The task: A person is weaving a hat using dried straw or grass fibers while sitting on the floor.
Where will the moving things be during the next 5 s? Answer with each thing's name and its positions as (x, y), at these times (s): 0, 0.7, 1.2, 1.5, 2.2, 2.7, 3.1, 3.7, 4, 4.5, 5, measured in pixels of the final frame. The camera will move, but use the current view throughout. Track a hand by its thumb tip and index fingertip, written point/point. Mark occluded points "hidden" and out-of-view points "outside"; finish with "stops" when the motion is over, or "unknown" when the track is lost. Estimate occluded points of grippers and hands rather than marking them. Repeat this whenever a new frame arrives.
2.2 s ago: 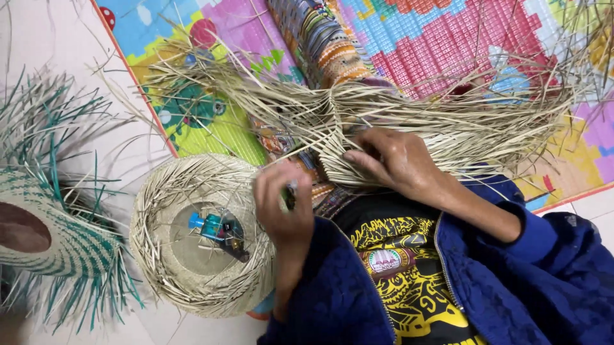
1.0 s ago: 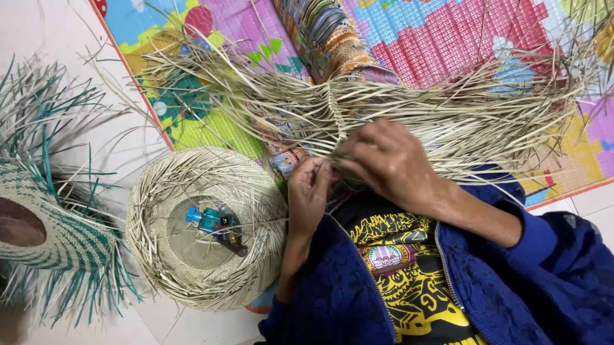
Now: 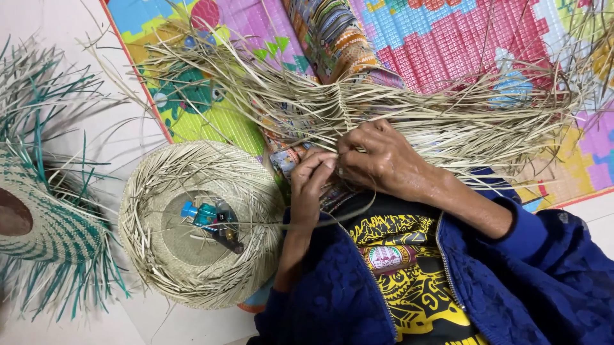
left hand: (331, 159)/(339, 164) (337, 159)/(344, 160) (341, 153)/(338, 161) (341, 158)/(346, 163) (336, 150)/(338, 173) (345, 161)/(347, 149) (340, 157)/(337, 155) (345, 150)/(350, 158) (345, 157)/(346, 163) (349, 156)/(352, 161) (346, 151)/(346, 148)
right hand: (343, 164)/(348, 164) (358, 170)/(359, 161) (313, 164)/(329, 154) (334, 148)/(336, 143) (363, 164)/(364, 152) (331, 155)/(341, 156) (336, 148)/(337, 129) (369, 171)/(375, 154) (364, 172)/(375, 168) (360, 175)/(364, 174) (337, 159)/(337, 151)

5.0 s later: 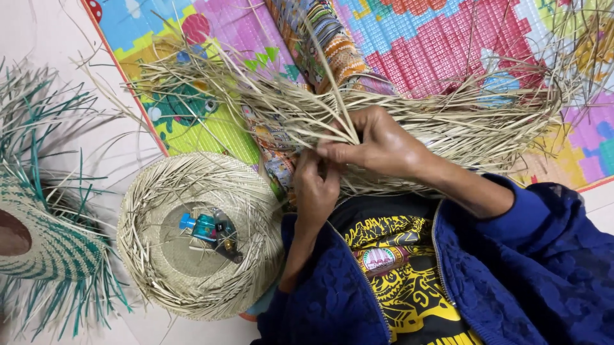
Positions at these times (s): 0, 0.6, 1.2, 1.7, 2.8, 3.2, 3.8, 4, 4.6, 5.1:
left hand: (336, 154)/(336, 151) (327, 157)/(325, 160) (338, 153)/(338, 166) (334, 160)/(328, 149) (327, 152)/(332, 152) (319, 161)/(317, 176) (328, 161)/(325, 174) (331, 160)/(328, 172) (338, 158)/(337, 169) (323, 150)/(322, 154)
right hand: (325, 162)/(325, 154) (334, 163)/(335, 151) (346, 172)/(364, 183) (329, 153)/(333, 153) (342, 132)/(339, 125) (352, 169)/(351, 154) (353, 167)/(354, 159) (352, 170)/(355, 159) (326, 157)/(319, 148) (362, 116)/(424, 23)

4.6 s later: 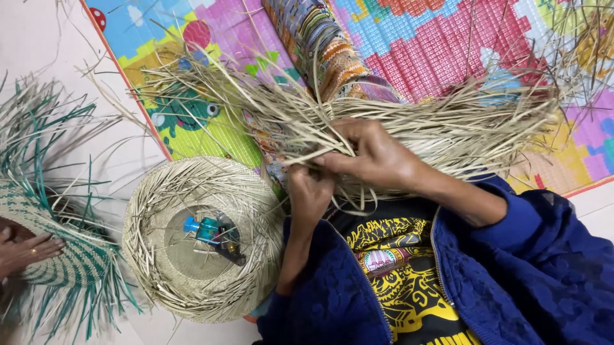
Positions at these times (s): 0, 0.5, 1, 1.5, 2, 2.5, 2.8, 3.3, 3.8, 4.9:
left hand: (335, 162)/(334, 173) (321, 154)/(320, 159) (316, 155)/(312, 149) (224, 131)/(226, 129) (294, 198)/(299, 198) (311, 169)/(314, 168) (312, 168)/(309, 168) (316, 166)/(311, 160) (320, 169)/(318, 164) (321, 163)/(328, 171)
right hand: (322, 162)/(315, 153) (355, 121)/(407, 30) (329, 191)/(344, 170) (337, 182)/(346, 179) (333, 180)/(345, 177) (336, 182)/(346, 178) (337, 180)/(348, 176) (338, 178)/(348, 158) (322, 174)/(323, 167) (350, 169)/(356, 167)

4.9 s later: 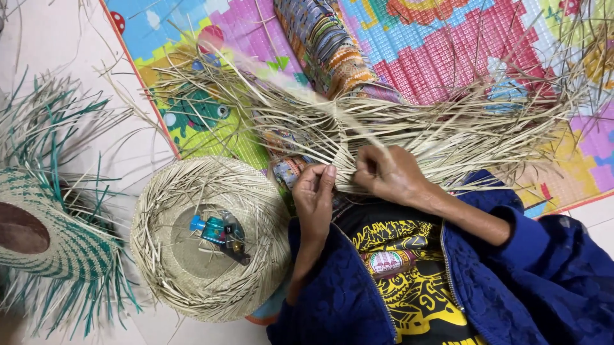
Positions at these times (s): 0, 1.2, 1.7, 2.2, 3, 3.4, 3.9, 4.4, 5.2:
partly woven straw piece with long loose strands: (342, 144) (340, 141) (341, 140) (345, 143) (331, 142) (326, 148) (321, 150) stops
left hand: (333, 165)/(340, 173) (327, 165)/(335, 174) (333, 169)/(338, 175) (335, 171)/(337, 178) (317, 165)/(320, 168) (301, 166)/(310, 163) (297, 174)/(303, 169) stops
right hand: (361, 172)/(367, 171) (572, 72)/(579, 78) (351, 166)/(365, 173) (354, 179)/(375, 183) (387, 209)/(385, 175) (345, 217)/(341, 200) (342, 209)/(336, 208) (341, 213)/(331, 205) (344, 213)/(332, 201)

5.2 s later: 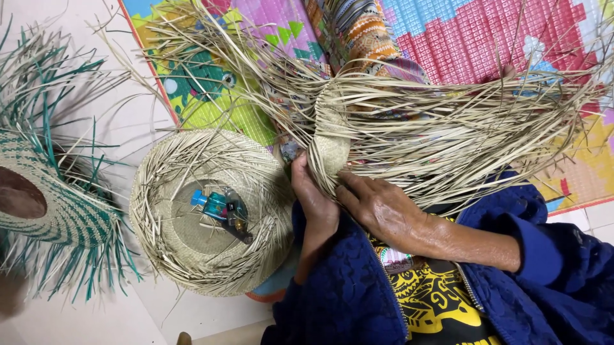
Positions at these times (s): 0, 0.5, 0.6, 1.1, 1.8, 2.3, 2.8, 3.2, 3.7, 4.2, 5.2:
partly woven straw piece with long loose strands: (331, 132) (329, 133) (331, 131) (336, 131) (338, 130) (340, 127) stops
left hand: (305, 152)/(311, 151) (302, 154)/(307, 153) (305, 151)/(308, 152) (309, 149)/(313, 151) (340, 155)/(325, 138) stops
right hand: (350, 199)/(338, 185) (342, 204)/(333, 180) (343, 203)/(336, 174) (363, 189)/(351, 171) (380, 182)/(360, 160) (376, 178)/(348, 140) (377, 169)/(345, 140) stops

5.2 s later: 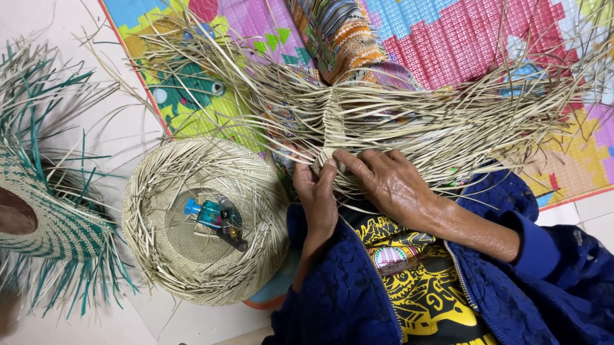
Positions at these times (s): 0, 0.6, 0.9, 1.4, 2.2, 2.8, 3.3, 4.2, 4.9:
partly woven straw piece with long loose strands: (333, 130) (333, 131) (333, 130) (334, 130) (336, 129) (336, 129) (340, 131) (349, 131) (342, 123)
left hand: (333, 163)/(319, 148) (333, 162)/(318, 149) (333, 162)/(318, 148) (335, 163)/(319, 146) (335, 163)/(326, 151) (338, 164)/(325, 147) (347, 163)/(335, 149) (341, 150)/(340, 146) (333, 183)/(326, 179)
right hand: (369, 177)/(338, 145) (369, 178)/(339, 148) (370, 179)/(339, 145) (369, 177)/(337, 143) (370, 177)/(338, 147) (370, 178)/(337, 145) (364, 159)/(350, 138) (297, 255)/(314, 247) (354, 148)/(356, 132)

